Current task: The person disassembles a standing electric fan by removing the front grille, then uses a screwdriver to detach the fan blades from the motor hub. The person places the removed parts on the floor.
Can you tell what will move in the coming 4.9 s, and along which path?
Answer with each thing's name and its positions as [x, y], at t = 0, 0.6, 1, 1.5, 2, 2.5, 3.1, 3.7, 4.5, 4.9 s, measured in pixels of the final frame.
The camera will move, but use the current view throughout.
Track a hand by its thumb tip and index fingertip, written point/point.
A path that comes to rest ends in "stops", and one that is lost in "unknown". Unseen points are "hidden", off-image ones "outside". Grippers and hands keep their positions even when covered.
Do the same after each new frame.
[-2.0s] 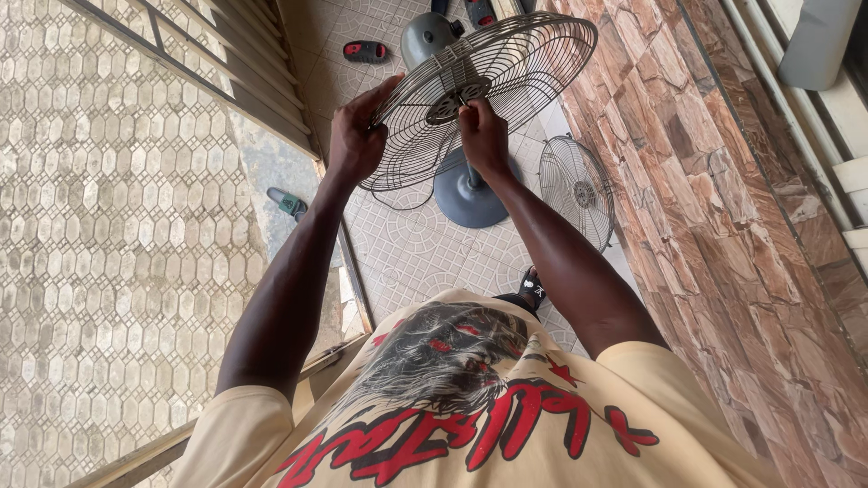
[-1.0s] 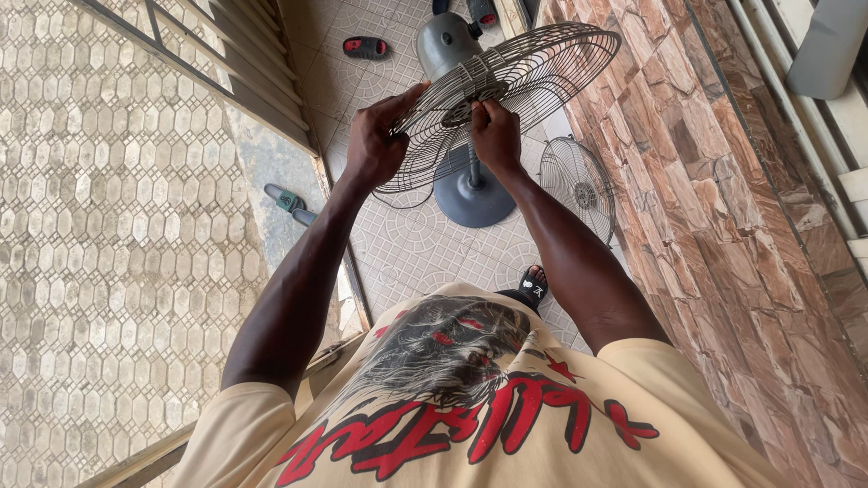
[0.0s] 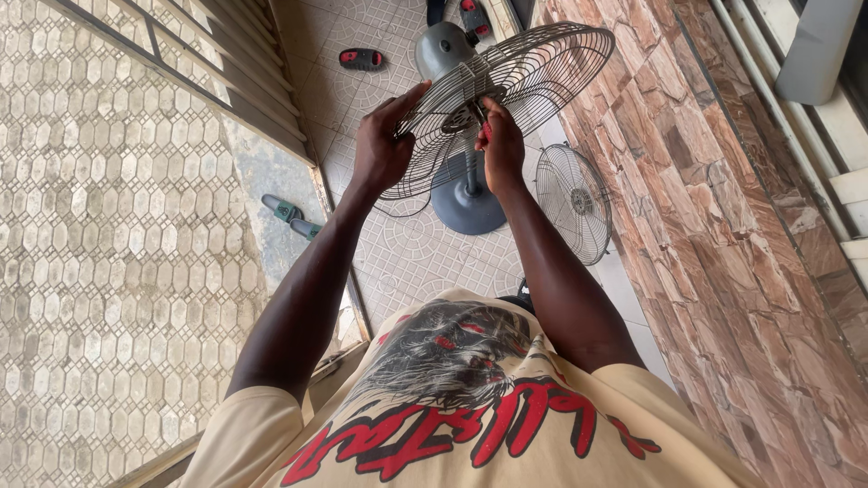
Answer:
left hand: [401, 139]/[429, 81] [409, 135]/[435, 79] [408, 135]/[434, 80] [461, 147]/[462, 153] [470, 129]/[476, 131] [468, 119]/[473, 134] [460, 117]/[470, 121] [462, 121]/[467, 113] [457, 121]/[461, 110] [470, 122]/[473, 129]
right hand: [484, 116]/[481, 105] [477, 124]/[489, 111] [497, 118]/[485, 113] [468, 133]/[482, 122] [471, 142]/[483, 128] [469, 145]/[475, 137] [471, 141]/[478, 136] [470, 148]/[479, 136] [469, 144]/[476, 133] [463, 148]/[474, 133]

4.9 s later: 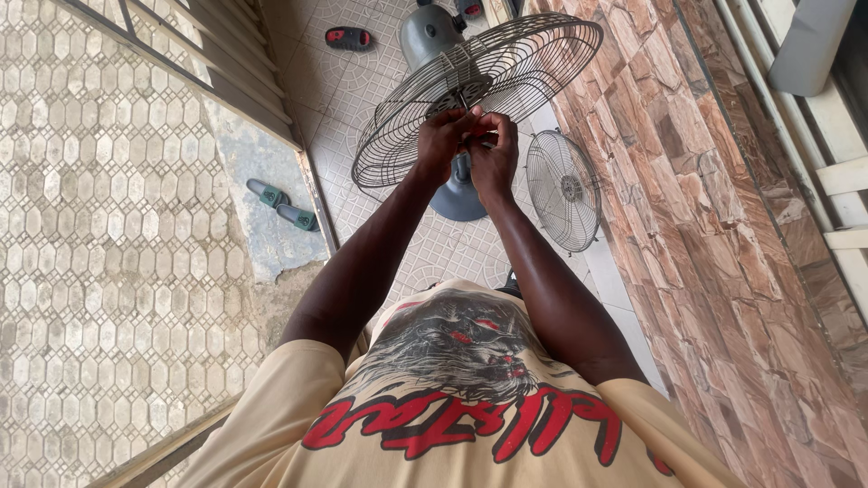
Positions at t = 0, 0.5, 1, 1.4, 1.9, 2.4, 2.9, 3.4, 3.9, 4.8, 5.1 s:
red-handled screwdriver: [473, 118] [478, 114] [473, 115] [474, 121] [468, 117] [472, 125] [479, 126] [482, 122] [483, 116] [485, 115] [493, 105]
left hand: [474, 110]/[477, 117] [466, 106]/[473, 103] [462, 110]/[466, 96] [456, 92]/[470, 98] [449, 95]/[466, 98] [444, 96]/[456, 92] [444, 93]/[453, 91] [442, 99]/[456, 97] [457, 117]/[461, 115] [457, 115]/[471, 133] [460, 104]/[477, 123]
right hand: [467, 136]/[478, 121] [481, 126]/[488, 123] [479, 125]/[483, 124] [470, 140]/[476, 132] [466, 137]/[469, 127] [467, 138]/[474, 127] [485, 137]/[490, 128] [485, 129]/[488, 120] [486, 125]/[489, 115] [490, 112]/[478, 120] [492, 105]/[496, 117]

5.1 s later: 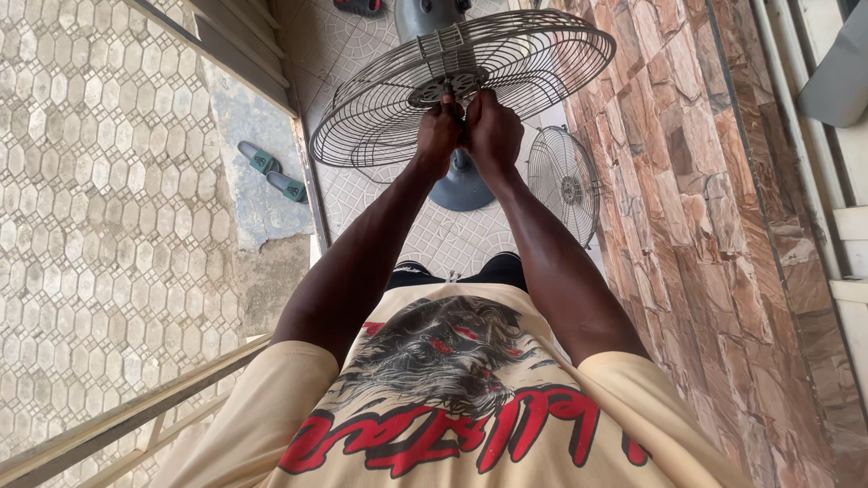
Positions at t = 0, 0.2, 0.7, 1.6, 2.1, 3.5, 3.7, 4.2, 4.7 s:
red-handled screwdriver: [477, 95] [481, 92] [491, 90] [486, 80] [490, 94] [498, 101] stops
left hand: [445, 91]/[461, 112] [450, 89]/[468, 111] [460, 93]/[473, 113] [482, 87]/[487, 102] [483, 90]/[486, 92] [487, 90]/[492, 101] [501, 92]/[495, 98] [492, 89]/[495, 88] [489, 95]/[486, 89]
right hand: [476, 96]/[480, 108] [479, 92]/[484, 99] [490, 92]/[492, 100] [492, 89]/[500, 84] [494, 101]/[491, 113] [506, 106]/[514, 98] [499, 108]/[512, 101] [502, 110]/[508, 103] [511, 105]/[510, 103]

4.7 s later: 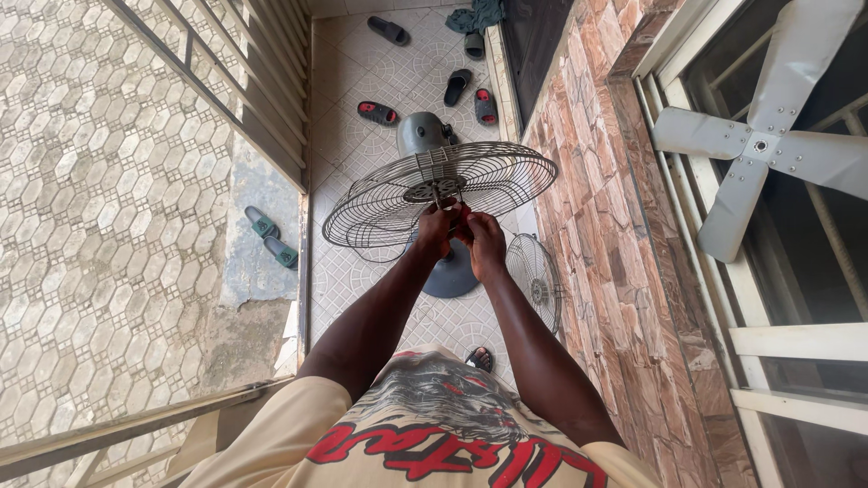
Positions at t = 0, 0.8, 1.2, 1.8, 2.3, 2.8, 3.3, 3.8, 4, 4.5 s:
left hand: [456, 206]/[455, 200] [457, 187]/[458, 190] [452, 186]/[455, 193] [449, 196]/[456, 196] stops
right hand: [473, 217]/[472, 215] [458, 224]/[465, 215] [467, 216]/[455, 223] [475, 222]/[479, 221] [463, 226]/[474, 220] [473, 225]/[464, 226] [466, 222]/[472, 221] stops

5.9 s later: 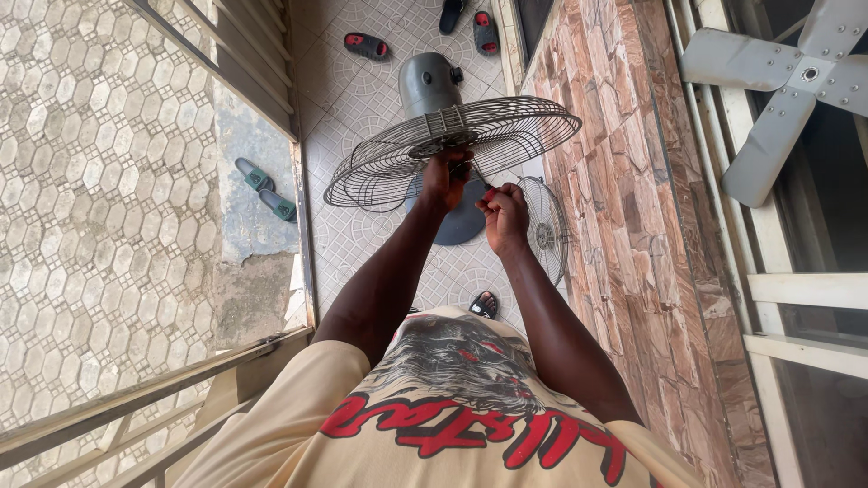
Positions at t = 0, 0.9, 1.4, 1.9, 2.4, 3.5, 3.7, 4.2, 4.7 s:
red-handled screwdriver: [488, 194] [466, 163] [475, 163] [473, 162] [471, 163] [470, 178] [470, 176] [453, 168] [455, 166]
left hand: [458, 153]/[463, 147] [451, 139]/[459, 154] [457, 138]/[456, 151] [454, 139]/[460, 140] [459, 133]/[458, 143] [437, 143]/[446, 143] [429, 160]/[435, 154] [439, 150]/[447, 150] [445, 152]/[448, 146]
right hand: [491, 200]/[501, 190] [468, 170]/[471, 159] [473, 169]/[478, 157] [468, 172]/[486, 158] [473, 162]/[478, 157] [465, 191]/[473, 175] [464, 188]/[474, 171] [453, 173]/[456, 163] [455, 170]/[457, 162]

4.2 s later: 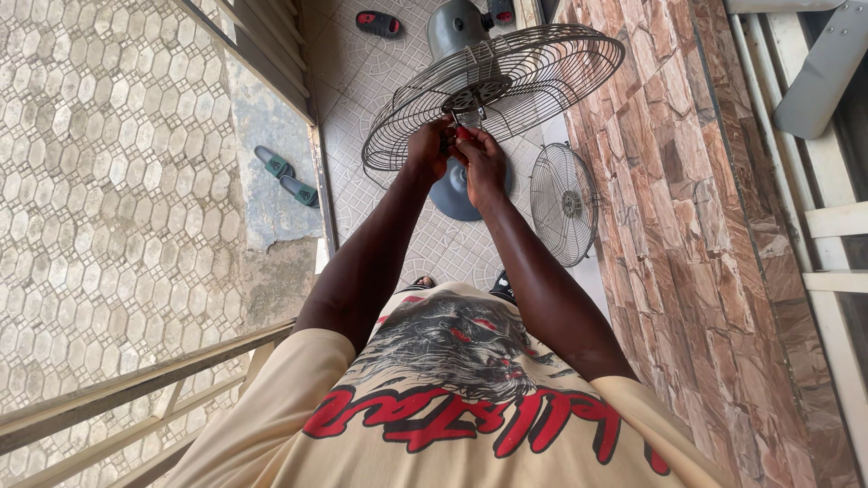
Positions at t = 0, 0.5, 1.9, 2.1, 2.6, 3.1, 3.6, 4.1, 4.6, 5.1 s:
red-handled screwdriver: [462, 134] [465, 132] [474, 121] [476, 117] [477, 121] [474, 125] [487, 118] stops
standing fan with rear wire grille: [477, 95] [477, 95] [508, 98] [510, 94] [512, 96] [507, 90] [510, 85] [497, 88] [496, 89] [505, 91]
left hand: [447, 117]/[454, 116] [453, 119]/[455, 113] [429, 113]/[446, 79] [437, 111]/[447, 76] [436, 113]/[448, 78] [432, 99]/[444, 69] [427, 89]/[438, 59] [416, 97]/[430, 66] [421, 100]/[434, 68] [431, 106]/[445, 74]
right hand: [462, 139]/[465, 129] [464, 137]/[465, 129] [473, 123]/[470, 129] [476, 118]/[475, 123] [481, 121]/[474, 129] [471, 135]/[464, 126] [481, 127]/[480, 115] [481, 126]/[479, 121] [493, 123]/[484, 114] [501, 117]/[486, 114]

